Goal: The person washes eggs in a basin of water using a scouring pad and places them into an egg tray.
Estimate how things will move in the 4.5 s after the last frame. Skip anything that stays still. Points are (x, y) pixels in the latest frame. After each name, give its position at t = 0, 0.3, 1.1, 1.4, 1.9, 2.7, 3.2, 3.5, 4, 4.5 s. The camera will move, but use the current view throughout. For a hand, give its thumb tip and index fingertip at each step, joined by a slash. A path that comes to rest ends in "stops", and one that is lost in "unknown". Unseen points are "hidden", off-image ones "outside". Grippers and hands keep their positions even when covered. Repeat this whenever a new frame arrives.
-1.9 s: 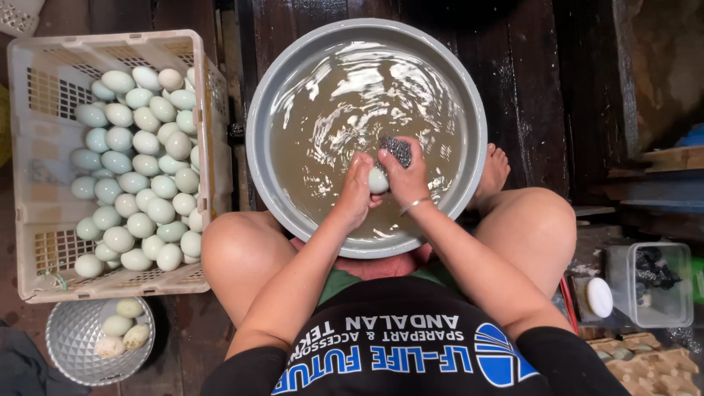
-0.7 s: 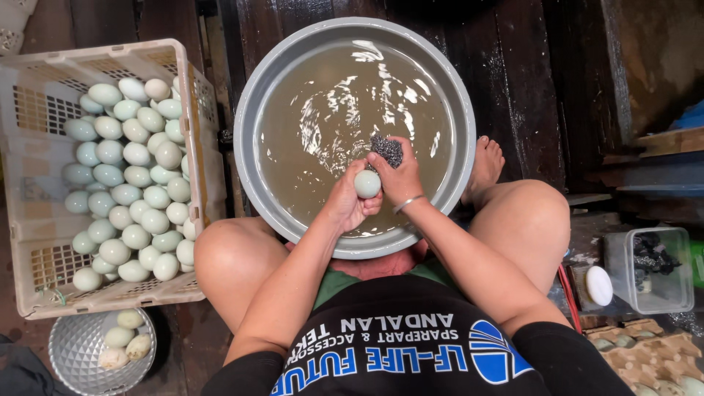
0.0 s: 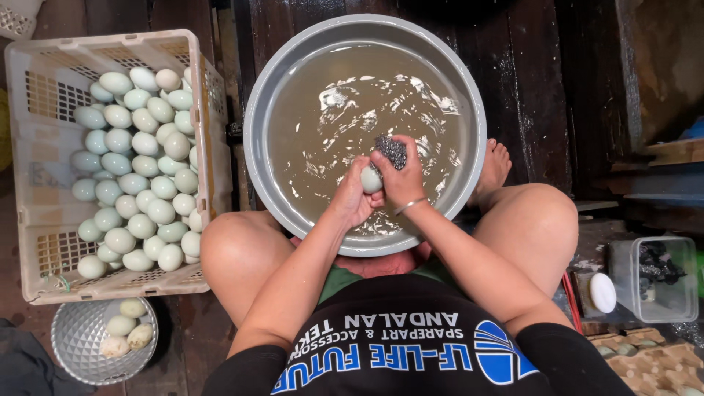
steel wool scouring pad: (391, 152) (389, 156) (393, 151) (393, 151) (406, 143) (393, 148) (396, 178) (392, 197) (406, 208) (402, 203)
pale green duck egg: (372, 178) (370, 181) (372, 183) (370, 183) (367, 170) (372, 177) (352, 140) (149, 59) (94, 96) (100, 95)
left hand: (366, 156)/(373, 168) (369, 156)/(373, 162) (372, 163)/(375, 162) (372, 165)/(376, 160) (364, 160)/(372, 152) (369, 156)/(376, 164) (356, 138)/(362, 143) (169, 65)/(146, 39) (105, 97)/(79, 91) (87, 110)/(69, 88)
right hand: (375, 155)/(392, 138) (377, 156)/(394, 140) (382, 154)/(401, 137) (381, 155)/(401, 138) (390, 149)/(413, 125) (378, 150)/(394, 133) (388, 188)/(397, 163) (385, 205)/(393, 183) (398, 215)/(407, 191) (394, 212)/(405, 188)

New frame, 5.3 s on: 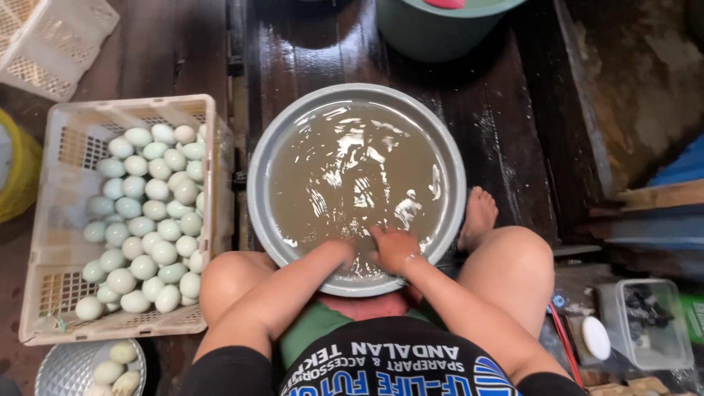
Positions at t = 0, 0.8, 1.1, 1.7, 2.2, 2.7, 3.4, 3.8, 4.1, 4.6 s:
steel wool scouring pad: hidden (396, 203) (389, 184) (367, 207) (380, 192) (372, 209) (374, 198) (369, 208) (368, 207) (388, 181)
pale green duck egg: hidden (346, 203) (349, 204) (359, 210) (368, 216) (362, 210) (353, 202) (359, 207) (365, 210) (374, 217)
left hand: (372, 259)/(375, 251) (343, 193)/(353, 196) (344, 190)/(358, 195) (353, 198)/(361, 196) (360, 199)/(367, 200) (358, 201)/(367, 199) (339, 191)/(352, 189) (351, 197)/(363, 196) (351, 196)/(364, 201) (364, 197)/(376, 200)
right hand: (373, 253)/(372, 232) (391, 218)/(398, 196) (373, 183)/(384, 169) (357, 211)/(364, 192) (371, 193)/(378, 180) (362, 213)/(369, 196) (370, 207)/(380, 180) (359, 215)/(378, 193) (356, 217)/(374, 192) (385, 183)/(403, 169)

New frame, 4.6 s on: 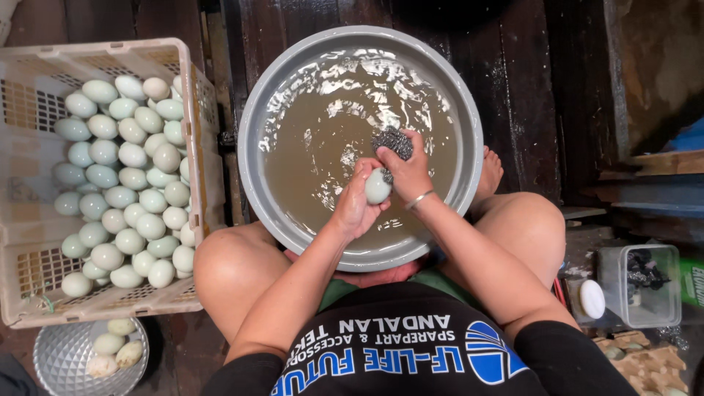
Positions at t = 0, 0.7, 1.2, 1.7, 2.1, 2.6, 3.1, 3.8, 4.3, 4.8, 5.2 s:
steel wool scouring pad: (393, 144) (393, 148) (378, 168) (396, 138) (393, 149) (372, 169) (395, 143) (395, 145) (387, 154) (401, 139) (398, 143)
pale green duck egg: (377, 186) (372, 181) (372, 183) (373, 186) (358, 171) (368, 178) (379, 186) (374, 181) (373, 188) (379, 186) (363, 173)
left hand: (367, 164)/(380, 166) (360, 163)/(373, 165) (361, 174)/(369, 156) (368, 164)/(382, 169) (344, 154)/(363, 156) (354, 160)/(369, 167) (375, 165)/(381, 168) (364, 162)/(377, 166) (367, 164)/(374, 167) (375, 165)/(387, 172) (352, 154)/(366, 158)
right hand: (390, 147)/(410, 129) (386, 152)/(408, 134) (364, 176)/(392, 149) (384, 140)/(409, 123) (381, 158)/(399, 135) (359, 178)/(386, 150) (384, 150)/(406, 130) (381, 154)/(411, 134) (372, 163)/(400, 136) (387, 146)/(413, 125) (386, 147)/(408, 130)

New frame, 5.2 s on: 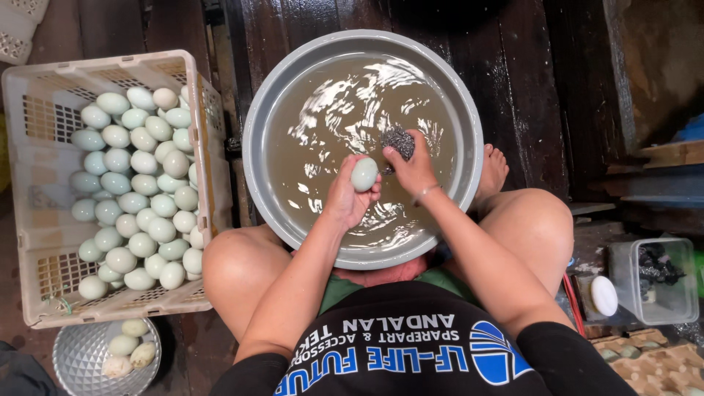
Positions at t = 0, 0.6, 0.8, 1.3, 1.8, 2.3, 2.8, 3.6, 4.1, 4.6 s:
steel wool scouring pad: (398, 143) (383, 155) (371, 169) (386, 147) (392, 143) (379, 175) (392, 159) (393, 166) (398, 159) (401, 157)
pale green duck egg: (364, 174) (375, 185) (374, 185) (374, 185) (369, 177) (364, 169) (376, 185) (371, 188) (372, 191) (362, 174)
left hand: (353, 155)/(366, 159) (364, 161)/(370, 168) (350, 163)/(364, 169) (369, 165)/(376, 155) (362, 154)/(376, 152) (352, 155)/(367, 156) (365, 163)/(378, 172) (372, 166)/(377, 170) (376, 172)/(378, 172) (356, 156)/(366, 157)
right hand: (386, 148)/(407, 130) (372, 161)/(390, 142) (361, 179)/(380, 150) (377, 155)/(395, 133) (380, 155)/(401, 131) (368, 180)/(378, 158) (381, 154)/(391, 142) (385, 171)/(397, 146) (382, 160)/(396, 139) (389, 153)/(400, 133)

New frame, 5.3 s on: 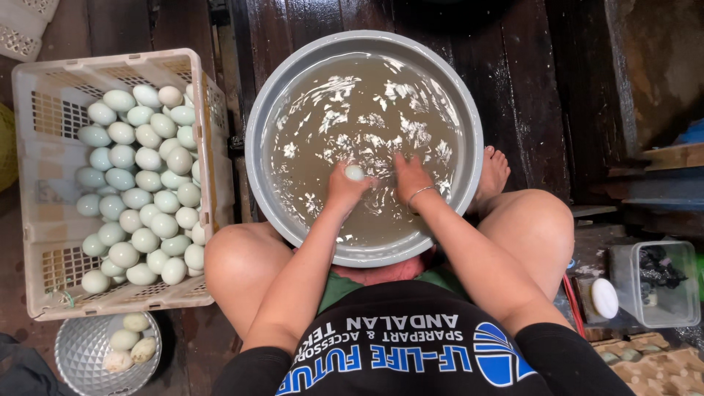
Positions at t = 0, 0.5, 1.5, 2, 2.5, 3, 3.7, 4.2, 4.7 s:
steel wool scouring pad: (394, 159) (390, 161) (393, 161) (400, 159) (402, 152) (387, 163) (389, 173) (396, 181) (399, 183)
pale green duck egg: (354, 173) (373, 179) (378, 181) (374, 177) (364, 170) (372, 186) (321, 138) (60, 91) (78, 96)
left hand: (377, 182)/(356, 171) (387, 190)/(374, 168) (381, 190)/(375, 152) (386, 188)/(372, 162) (364, 171)/(369, 155) (368, 164)/(375, 165) (338, 150)/(329, 123) (79, 87)/(46, 84) (91, 94)/(66, 95)
right hand: (399, 191)/(395, 158) (375, 161)/(390, 145) (380, 164)/(397, 145) (390, 157)/(405, 143) (391, 148)/(403, 136) (378, 167)/(391, 146) (382, 183)/(387, 158) (388, 190)/(393, 167) (392, 192)/(393, 169)

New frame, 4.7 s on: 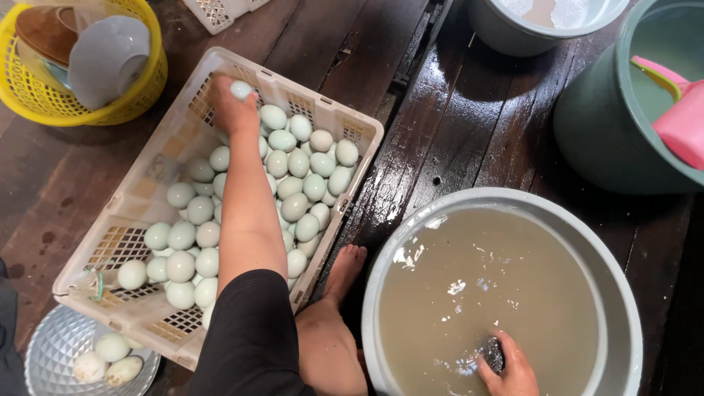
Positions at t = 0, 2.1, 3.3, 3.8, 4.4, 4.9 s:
pale green duck egg: (241, 91) hidden hidden hidden (261, 100) (261, 100)
handful of dirty duck eggs: hidden outside outside outside outside (524, 233)
right hand: (480, 359)/(491, 331) outside outside outside outside (519, 240)/(535, 229)

